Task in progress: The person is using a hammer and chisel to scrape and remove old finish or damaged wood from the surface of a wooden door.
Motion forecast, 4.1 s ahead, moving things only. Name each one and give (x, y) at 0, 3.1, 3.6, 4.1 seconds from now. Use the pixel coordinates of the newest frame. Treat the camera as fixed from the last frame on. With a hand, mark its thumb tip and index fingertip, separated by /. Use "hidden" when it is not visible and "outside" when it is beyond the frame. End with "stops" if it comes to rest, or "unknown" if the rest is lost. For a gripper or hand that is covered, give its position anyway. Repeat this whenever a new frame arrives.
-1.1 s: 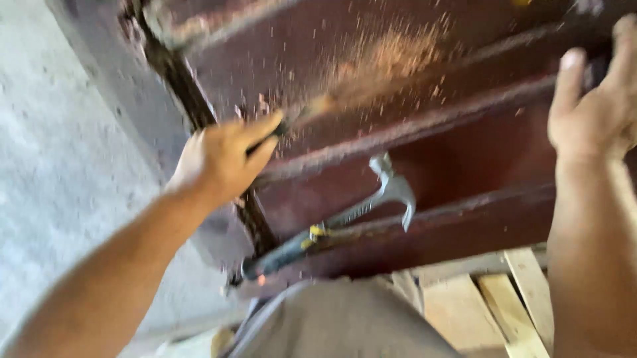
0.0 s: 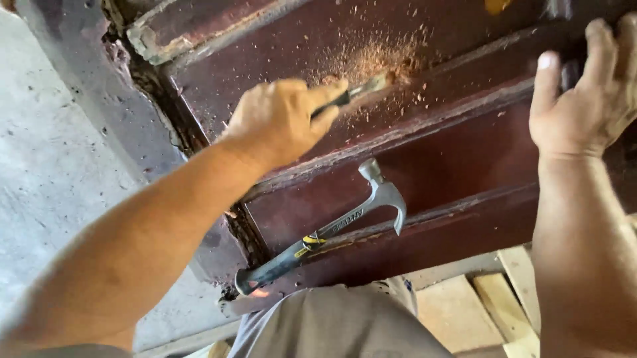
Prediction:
black-handled chisel: (344, 98) (413, 72) (404, 77) (371, 97)
right hand: (557, 52)/(603, 18) (436, 69)/(414, 62) (431, 75)/(409, 68) (394, 97)/(373, 89)

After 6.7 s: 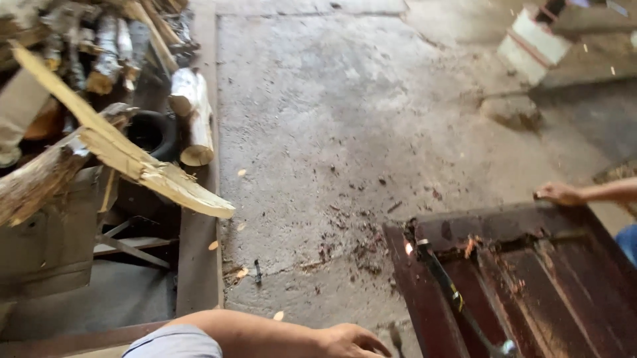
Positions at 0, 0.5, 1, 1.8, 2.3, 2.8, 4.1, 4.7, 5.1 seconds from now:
black-handled chisel: hidden outside (496, 343) (534, 308) (529, 282) (553, 306) (558, 319) (574, 350) outside
left hand: (385, 354)/(389, 354) outside outside (529, 303)/(531, 302) (522, 275)/(530, 279) (554, 300)/(550, 305) (563, 318)/(558, 323) (573, 346)/(572, 348) (578, 353)/(573, 357)

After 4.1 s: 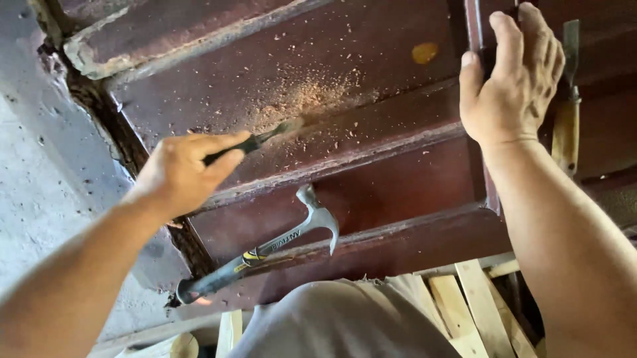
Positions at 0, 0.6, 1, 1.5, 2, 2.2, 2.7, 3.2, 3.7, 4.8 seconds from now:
black-handled chisel: (251, 144) (299, 128) (313, 124) (144, 227) (305, 353) outside (334, 336) (469, 156) (457, 86) (419, 98)
left hand: (246, 149)/(257, 127) (292, 140)/(295, 117) (301, 134)/(309, 116) (138, 248)/(137, 221) outside/(296, 344) outside outside/(307, 327) (354, 246)/(319, 231) (359, 226)/(325, 212) (353, 229)/(324, 214)
right hand: (473, 50)/(498, 13) (475, 51)/(499, 13) (478, 51)/(501, 14) (484, 58)/(505, 22) (484, 79)/(507, 45) (476, 137)/(483, 111) outside/(327, 343) (494, 177)/(472, 145) (480, 91)/(463, 79) (436, 98)/(420, 90)

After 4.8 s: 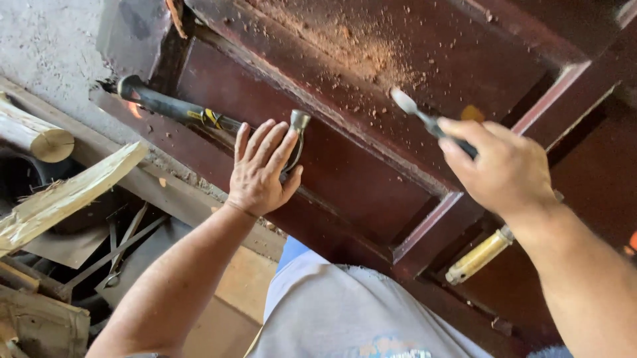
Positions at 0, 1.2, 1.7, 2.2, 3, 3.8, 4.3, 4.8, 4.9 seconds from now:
black-handled chisel: (434, 126) (407, 104) (419, 116) (386, 91) (400, 102) (367, 85) (380, 95) (348, 123) (360, 174)
left hand: (300, 166)/(295, 133) (297, 166)/(294, 132) (294, 167)/(291, 133) (295, 167)/(291, 133) (293, 166)/(290, 133) (292, 168)/(289, 133) (291, 167)/(287, 133) (281, 183)/(272, 144) (273, 191)/(265, 152)
right hand: (442, 137)/(439, 122) (416, 120)/(412, 104) (426, 132)/(424, 117) (396, 112)/(396, 99) (406, 117)/(406, 106) (380, 101)/(376, 86) (383, 105)/(382, 90) (349, 147)/(359, 119) (356, 194)/(374, 168)

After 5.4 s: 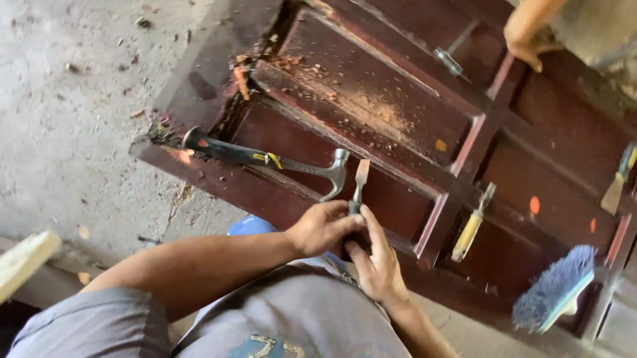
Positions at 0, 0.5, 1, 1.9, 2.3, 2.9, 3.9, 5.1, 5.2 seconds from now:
black-handled chisel: (354, 207) (304, 194) (333, 185) (280, 52) (300, 53) (329, 72) (316, 62) (325, 68) (342, 78)
left hand: (361, 221)/(364, 216) (313, 206)/(309, 210) (334, 200)/(328, 188) (274, 49)/(276, 47) (299, 48)/(300, 53) (324, 67)/(324, 71) (312, 56)/(310, 58) (323, 64)/(321, 67) (337, 73)/(334, 76)
right hand: (353, 244)/(365, 210) (476, 206)/(454, 173) (461, 171)/(477, 161) (455, 160)/(468, 152) unknown

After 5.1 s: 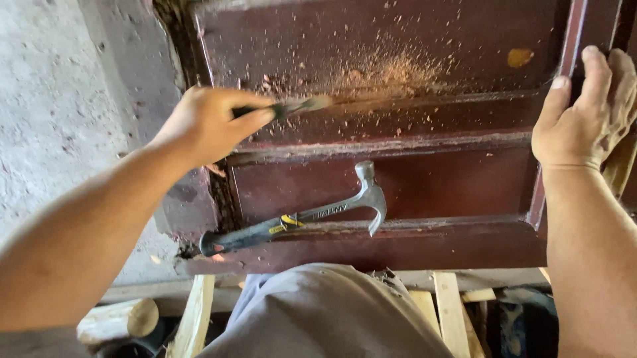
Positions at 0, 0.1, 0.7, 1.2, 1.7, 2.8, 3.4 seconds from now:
black-handled chisel: (276, 111) (308, 105) (290, 112) (316, 108) (313, 109) (295, 114) (320, 112)
left hand: (269, 118)/(273, 107) (294, 112)/(296, 104) (287, 115)/(287, 106) (306, 112)/(306, 105) (303, 117)/(304, 106) (286, 125)/(290, 111) (312, 124)/(315, 108)

